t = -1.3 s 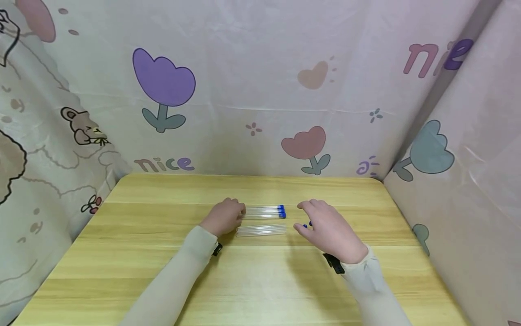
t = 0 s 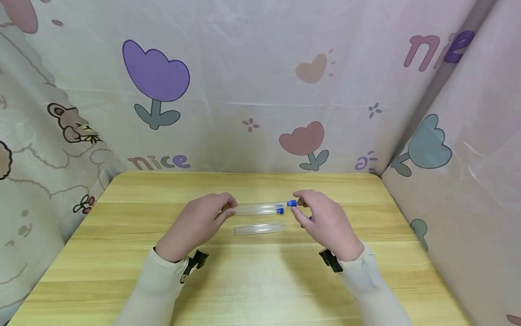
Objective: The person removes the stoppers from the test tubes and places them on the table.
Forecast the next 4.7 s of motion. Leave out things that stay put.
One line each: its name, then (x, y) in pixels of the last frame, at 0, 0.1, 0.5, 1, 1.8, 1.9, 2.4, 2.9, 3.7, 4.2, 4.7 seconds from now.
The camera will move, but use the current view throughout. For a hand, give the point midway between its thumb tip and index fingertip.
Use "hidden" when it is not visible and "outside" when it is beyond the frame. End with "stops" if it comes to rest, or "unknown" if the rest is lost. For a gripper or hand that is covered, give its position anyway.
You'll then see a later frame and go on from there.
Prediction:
clear test tube: (262, 206) (262, 207) (260, 209) (260, 209) (259, 207) (259, 207) (259, 209) (258, 209) (257, 211) (256, 211) (252, 210)
blue stopper: (291, 204) (292, 206) (289, 208) (290, 208) (288, 205) (288, 205) (288, 205) (287, 207) (287, 207) (286, 208) (281, 212)
right hand: (288, 206) (286, 210) (281, 212) (282, 211) (281, 208) (281, 208) (280, 209) (279, 211) (283, 211) (282, 212) (276, 214)

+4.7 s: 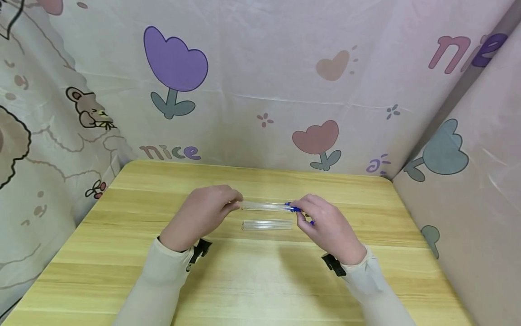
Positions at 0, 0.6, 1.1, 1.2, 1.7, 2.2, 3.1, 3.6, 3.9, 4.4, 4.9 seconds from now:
clear test tube: (265, 206) (266, 205) (268, 202) (268, 202) (269, 199) (270, 202) (269, 208) (271, 215) (270, 218) stops
blue stopper: (295, 209) (295, 208) (298, 204) (299, 203) (303, 200) (312, 196) (314, 198) (312, 200) (311, 202) stops
left hand: (234, 207) (233, 206) (235, 206) (236, 206) (238, 205) (238, 205) (244, 211) (248, 215) (247, 218) (245, 215) (235, 197)
right hand: (290, 211) (287, 212) (290, 209) (291, 208) (295, 205) (305, 198) (305, 202) (303, 203) (302, 205) stops

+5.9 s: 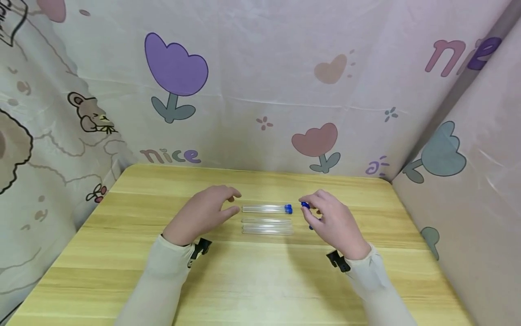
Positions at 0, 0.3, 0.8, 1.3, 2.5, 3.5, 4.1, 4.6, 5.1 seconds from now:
blue stopper: (305, 205) (302, 206) (323, 219) (319, 230) stops
right hand: (296, 208) (294, 209) (319, 224) (315, 234) (319, 221) (303, 213) (302, 213) (305, 210) (307, 210)

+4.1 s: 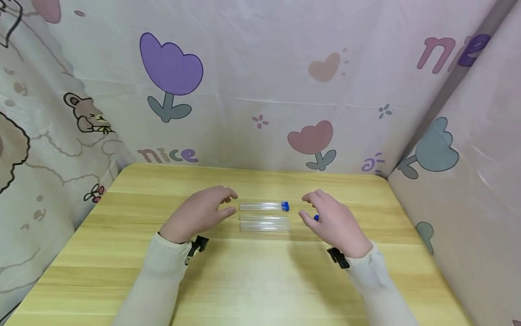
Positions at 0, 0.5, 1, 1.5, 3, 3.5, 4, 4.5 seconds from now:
clear test tube: (263, 208) (263, 208) (263, 208) (264, 208) (269, 195) (274, 199) stops
blue stopper: (286, 209) (286, 209) (286, 209) (286, 208) (297, 191) (304, 196) (303, 199) (301, 203)
left hand: (231, 206) (231, 208) (232, 211) (238, 209) (237, 203) (239, 205) (240, 203) (241, 208)
right hand: (297, 209) (301, 207) (302, 207) (302, 208) (301, 194) (298, 197) (295, 203) (294, 207)

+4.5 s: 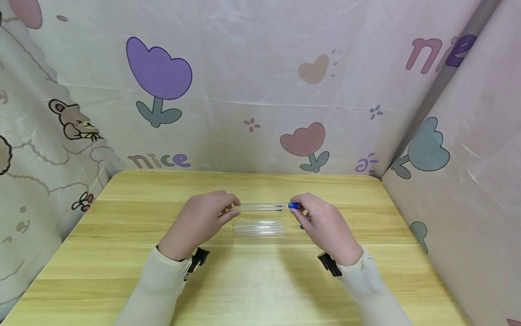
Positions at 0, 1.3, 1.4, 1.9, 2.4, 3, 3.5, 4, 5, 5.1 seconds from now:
left hand: (233, 213) (233, 211) (233, 212) (230, 204) (230, 202) (232, 206) stops
right hand: (287, 210) (285, 210) (285, 211) (282, 213) (281, 214) (283, 209) (282, 211) (278, 217) (284, 208) (283, 209)

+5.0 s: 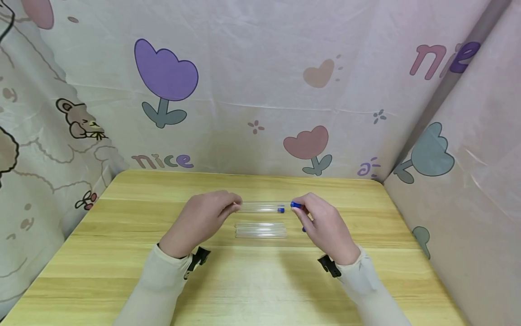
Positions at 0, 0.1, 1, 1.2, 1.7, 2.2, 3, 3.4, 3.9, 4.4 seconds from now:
clear test tube: (266, 205) (266, 204) (264, 204) (265, 204) (265, 202) (264, 210) (264, 215) (263, 219) stops
blue stopper: (296, 205) (295, 206) (293, 207) (294, 206) (298, 204) (302, 203) stops
left hand: (234, 210) (234, 208) (231, 206) (232, 206) (231, 205) (234, 210) (242, 213) (244, 217) (238, 219) (240, 204)
right hand: (288, 210) (287, 211) (285, 213) (287, 212) (291, 208) (294, 206) (299, 204) stops

